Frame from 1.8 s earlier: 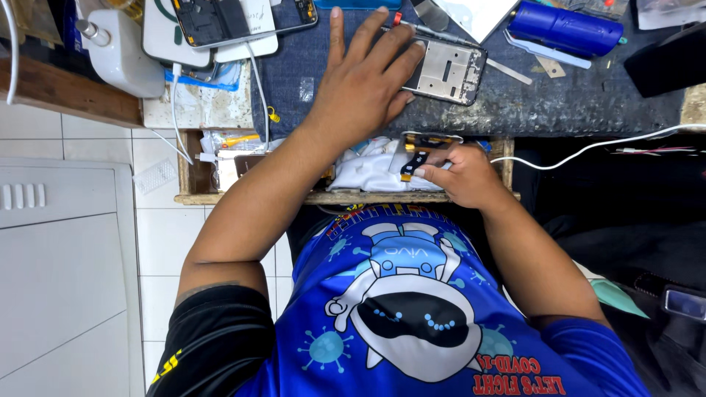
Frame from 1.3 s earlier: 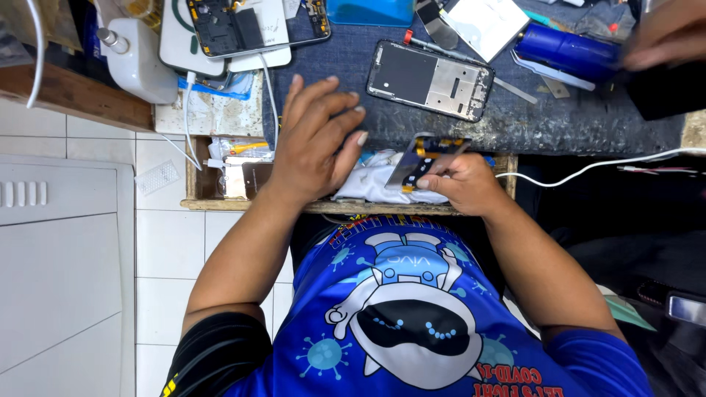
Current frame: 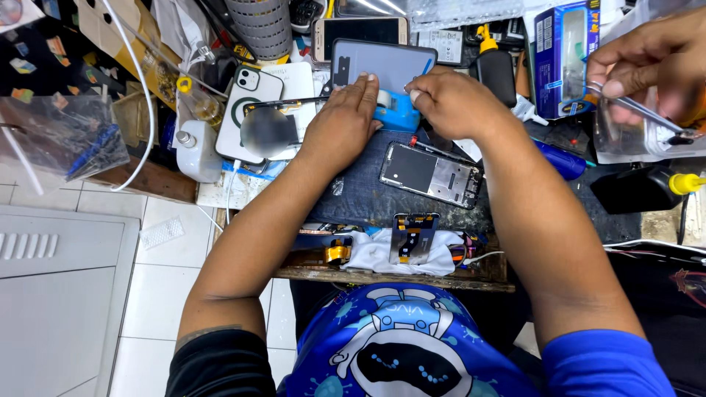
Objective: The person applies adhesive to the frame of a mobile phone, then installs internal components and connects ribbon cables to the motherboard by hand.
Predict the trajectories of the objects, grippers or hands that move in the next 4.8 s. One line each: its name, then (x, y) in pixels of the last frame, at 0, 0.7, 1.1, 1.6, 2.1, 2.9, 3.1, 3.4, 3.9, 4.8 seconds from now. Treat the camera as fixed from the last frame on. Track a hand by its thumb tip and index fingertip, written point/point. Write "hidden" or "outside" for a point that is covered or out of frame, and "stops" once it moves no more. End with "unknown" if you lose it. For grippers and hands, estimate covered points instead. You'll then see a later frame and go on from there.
strip of clear tape: hidden hidden (416, 104) (424, 101) (437, 115) (425, 213) (422, 239) (414, 252) (409, 249) (408, 250)
left hand: (378, 127)/(373, 78) (377, 129)/(382, 80) (370, 118)/(413, 95) (378, 114)/(424, 98) (388, 129)/(413, 94) (412, 213)/(417, 203) (407, 243)/(405, 237) (402, 257)/(397, 251) (398, 252)/(393, 248) (394, 251)/(390, 249)
right hand: (415, 97)/(409, 87) (409, 94)/(409, 102) (424, 92)/(420, 95) (429, 103)/(427, 106) (448, 108)/(444, 111) (463, 201)/(449, 186) (434, 250)/(431, 234) (426, 254)/(428, 248) (418, 252)/(423, 247) (415, 253)/(421, 249)

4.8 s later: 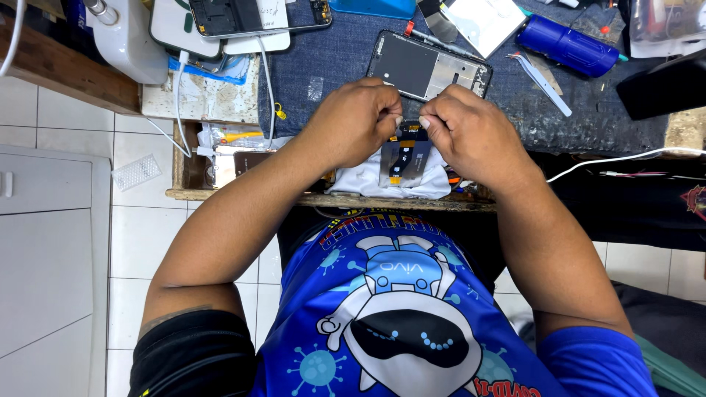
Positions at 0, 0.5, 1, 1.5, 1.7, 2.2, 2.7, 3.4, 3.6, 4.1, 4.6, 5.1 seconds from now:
left hand: (393, 121)/(388, 119) (386, 124)/(387, 116) (394, 123)/(388, 120) (394, 123)/(388, 120) (395, 124)/(388, 120) (391, 130)/(389, 119) (401, 130)/(401, 118) (400, 128)/(396, 121) (400, 126)/(395, 120) (402, 126)/(395, 122) (304, 85)/(302, 43) (204, 40)/(174, 4)
right hand: (420, 122)/(427, 118) (423, 121)/(428, 119) (429, 121)/(428, 114) (426, 120)/(430, 117) (426, 123)/(428, 120) (428, 126)/(430, 121) (429, 137)/(423, 115) (426, 121)/(430, 119) (426, 123)/(431, 120) (428, 125)/(431, 123) (437, 130)/(435, 113) (472, 119)/(470, 104)

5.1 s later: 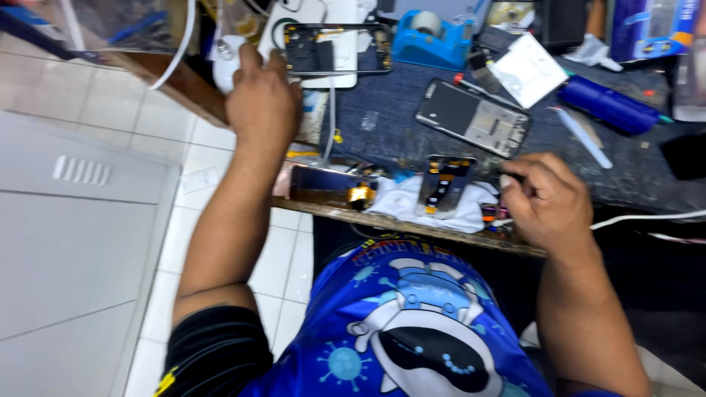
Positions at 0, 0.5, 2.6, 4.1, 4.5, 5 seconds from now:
white smartphone in ring case: (289, 33) (289, 33) hidden outside outside outside
black phone rear housing frame: (338, 50) (372, 45) (362, 27) stops
left hand: (286, 89)/(270, 62) (316, 85)/(267, 21) (315, 66)/(307, 66) (301, 15)/outside outside outside
right hand: (505, 179)/(504, 166) (505, 201)/(508, 188) unknown

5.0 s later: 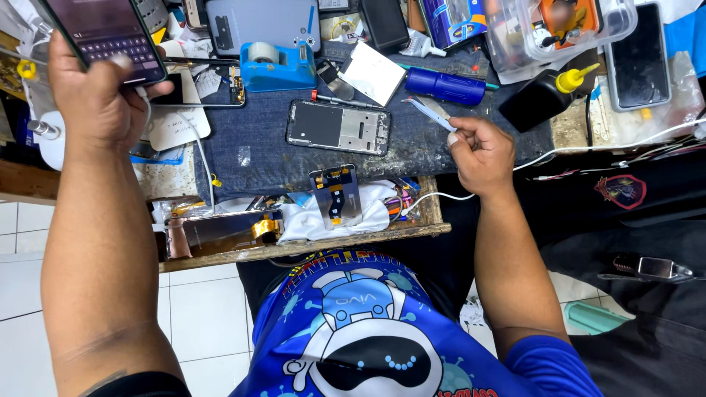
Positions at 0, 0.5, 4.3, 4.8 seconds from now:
white smartphone in ring case: (105, 26) (118, 16) hidden hidden
left hand: (117, 59)/(97, 16) (74, 42)/(127, 30) unknown
right hand: (453, 136)/(453, 123) (461, 141)/(461, 129) (413, 98)/(402, 53) (417, 138)/(411, 109)

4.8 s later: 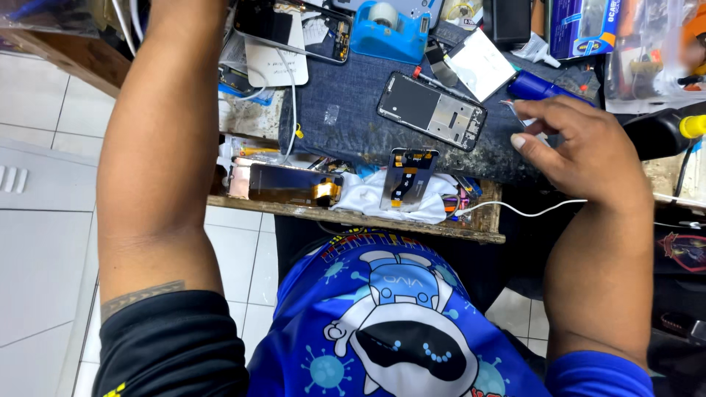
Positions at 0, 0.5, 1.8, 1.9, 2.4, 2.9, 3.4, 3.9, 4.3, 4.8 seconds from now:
phone display panel with ribbon cable: (407, 180) (407, 180) (407, 180) (407, 180) (407, 180) (407, 180) (407, 180) (406, 199) (405, 200) (403, 206)
white smartphone in ring case: hidden hidden outside outside outside (253, 71) stops
right hand: (517, 143)/(520, 110) (532, 166)/(536, 139) (532, 166)/(531, 146) (528, 166)/(528, 144) (573, 167)/(578, 158) (505, 164)/(506, 156) (514, 166)/(515, 165) (433, 188)/(437, 162) (427, 185)/(426, 161) (423, 185)/(422, 171)

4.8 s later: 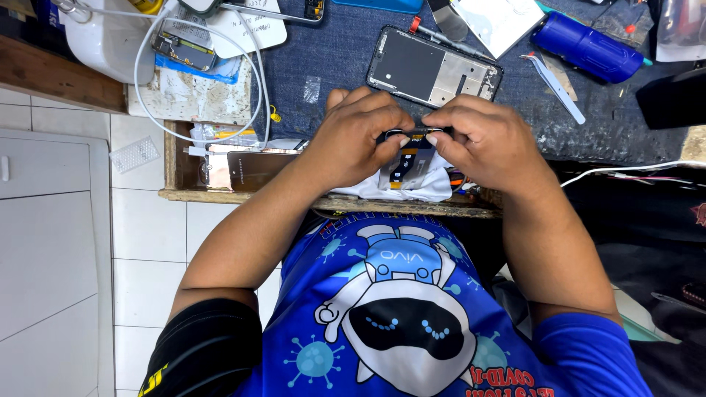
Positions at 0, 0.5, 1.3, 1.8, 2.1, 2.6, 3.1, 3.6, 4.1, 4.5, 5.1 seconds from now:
left hand: (403, 144)/(408, 133) (397, 150)/(410, 138) (384, 152)/(403, 137) (385, 155)/(429, 125) (383, 158)/(438, 129) (386, 156)/(435, 134) (389, 158)/(432, 136) (406, 144)/(419, 127) (411, 136)/(409, 126) (404, 143)/(407, 127) (388, 137)/(407, 118)
right hand: (431, 138)/(429, 123) (430, 142)/(430, 135) (432, 144)/(427, 136) (443, 144)/(438, 135) (446, 144)/(448, 137) (442, 136)/(448, 134) (442, 138)/(452, 137) (436, 136)/(435, 125) (423, 135)/(435, 128) (422, 140)/(433, 126) (413, 140)/(430, 127)

